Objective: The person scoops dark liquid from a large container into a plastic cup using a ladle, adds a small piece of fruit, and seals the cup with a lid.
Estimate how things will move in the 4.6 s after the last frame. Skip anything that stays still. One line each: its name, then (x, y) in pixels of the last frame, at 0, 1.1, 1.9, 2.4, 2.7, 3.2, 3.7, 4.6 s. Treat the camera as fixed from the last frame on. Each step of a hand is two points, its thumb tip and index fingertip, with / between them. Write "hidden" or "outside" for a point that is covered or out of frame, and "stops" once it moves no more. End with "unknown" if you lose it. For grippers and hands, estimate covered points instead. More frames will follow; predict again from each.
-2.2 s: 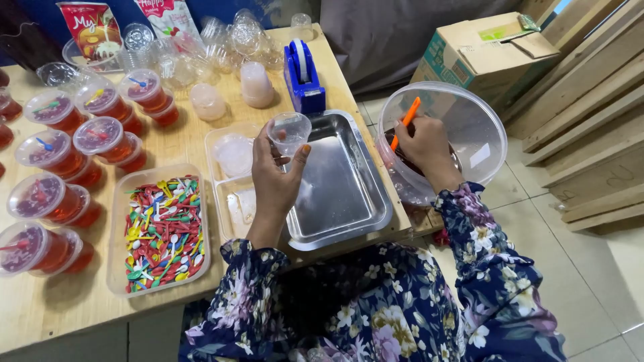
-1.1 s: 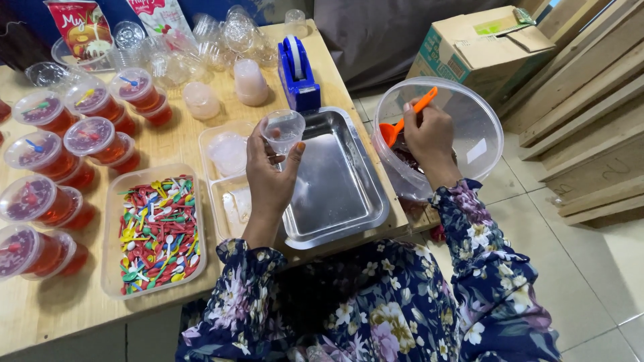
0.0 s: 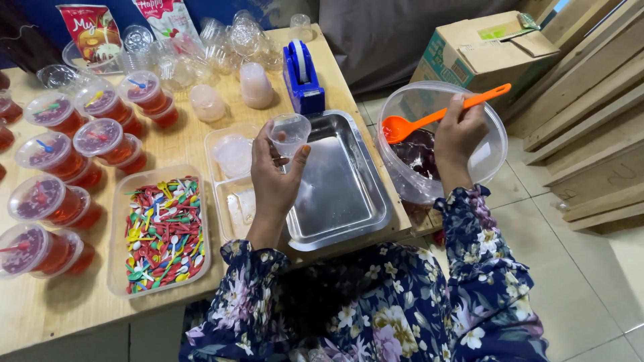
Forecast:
orange plastic ladle: (443, 113) (329, 113) (404, 128) (407, 134) (410, 127) (407, 133) (407, 133) (446, 117)
right hand: (459, 98)/(454, 103) (326, 113)/(329, 111) (403, 122)/(411, 124) (398, 129)/(402, 132) (411, 115)/(414, 123) (403, 125)/(406, 133) (406, 127)/(411, 130) (466, 98)/(451, 111)

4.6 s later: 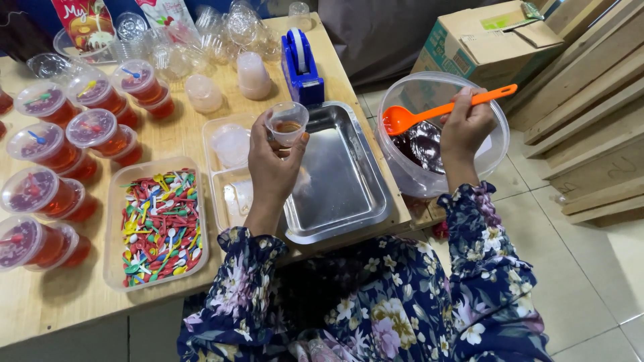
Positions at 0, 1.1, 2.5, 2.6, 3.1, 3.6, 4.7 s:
orange plastic ladle: (447, 108) (335, 120) (412, 128) (413, 123) (412, 131) (411, 127) (457, 115)
right hand: (467, 88)/(452, 102) (335, 126)/(333, 123) (408, 123)/(408, 132) (411, 119)/(411, 121) (406, 135)/(408, 143) (411, 127)/(410, 127) (483, 97)/(466, 106)

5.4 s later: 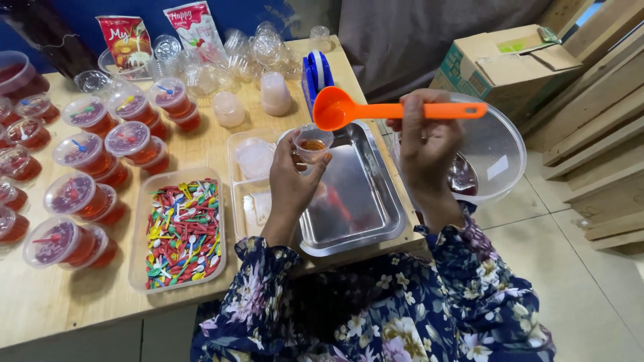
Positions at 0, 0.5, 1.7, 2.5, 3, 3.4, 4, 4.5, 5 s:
orange plastic ladle: (394, 111) (382, 131) (424, 155) (427, 153) (428, 148) (430, 149) (460, 138) (481, 134) (411, 109)
right hand: (412, 97)/(401, 104) (391, 144)/(387, 136) (421, 153)/(426, 162) (423, 151)/(423, 164) (426, 148)/(426, 148) (424, 146)/(422, 159) (478, 123)/(462, 134) (514, 121)/(493, 125) (432, 98)/(418, 102)

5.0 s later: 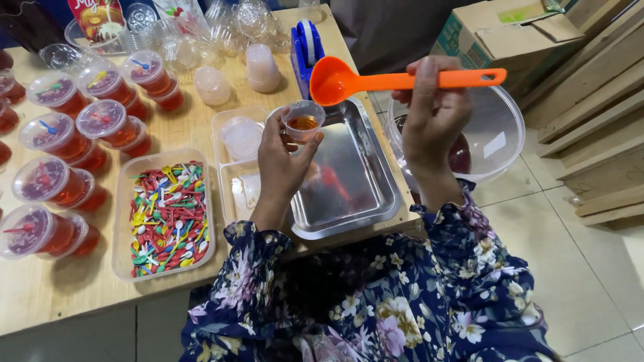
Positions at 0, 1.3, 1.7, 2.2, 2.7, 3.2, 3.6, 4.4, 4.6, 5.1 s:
orange plastic ladle: (404, 80) (423, 120) (419, 125) (419, 125) (417, 127) (416, 125) (418, 121) (413, 124) (420, 119) (413, 129)
right hand: (427, 67)/(412, 72) (421, 107)/(434, 123) (414, 118)/(426, 130) (415, 116)/(429, 130) (413, 117)/(427, 131) (411, 118)/(423, 131) (413, 114)/(427, 127) (411, 118)/(422, 130) (421, 107)/(425, 122) (411, 122)/(418, 125)

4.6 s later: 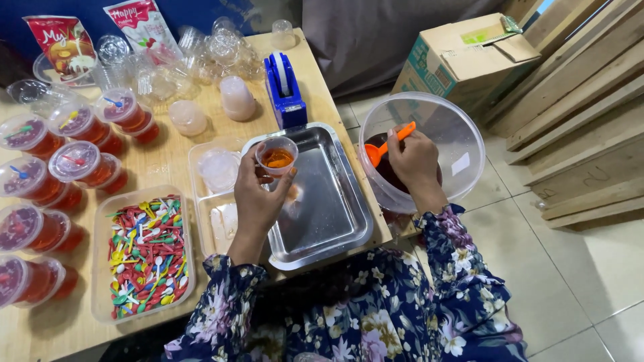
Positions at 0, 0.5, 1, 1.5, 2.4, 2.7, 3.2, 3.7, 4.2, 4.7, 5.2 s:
orange plastic ladle: (388, 144) (384, 152) (414, 138) (427, 129) (306, 167) (362, 146) (404, 149) (395, 159) (400, 152) (396, 159) (396, 157)
right hand: (389, 133)/(394, 146) (381, 146)/(388, 147) (426, 124)/(419, 136) (456, 116)/(441, 120) (312, 180)/(308, 174) (378, 148)/(373, 143) (409, 142)/(409, 146) (395, 158)/(396, 158) (405, 146)/(399, 148) (399, 156)/(395, 161) (398, 155)/(396, 155)

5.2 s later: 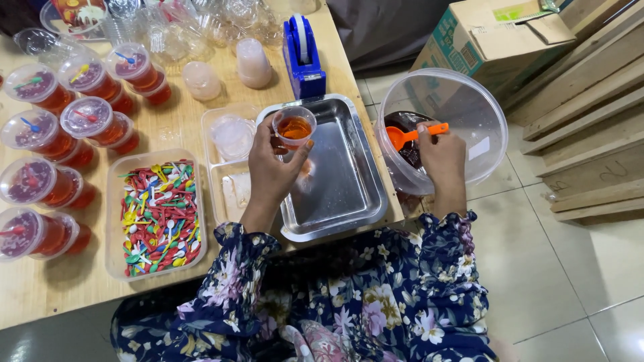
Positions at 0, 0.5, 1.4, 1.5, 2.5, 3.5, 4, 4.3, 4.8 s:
orange plastic ladle: (416, 134) (421, 133) (423, 131) (427, 131) (416, 106) (404, 116) (421, 128) (414, 139) (424, 132)
right hand: (419, 132)/(415, 132) (423, 128)/(414, 135) (429, 125)/(422, 130) (436, 122)/(427, 128) (453, 93)/(428, 98) (435, 124)/(422, 115) (428, 124)/(428, 127) (416, 141)/(416, 141) (432, 129)/(426, 132)

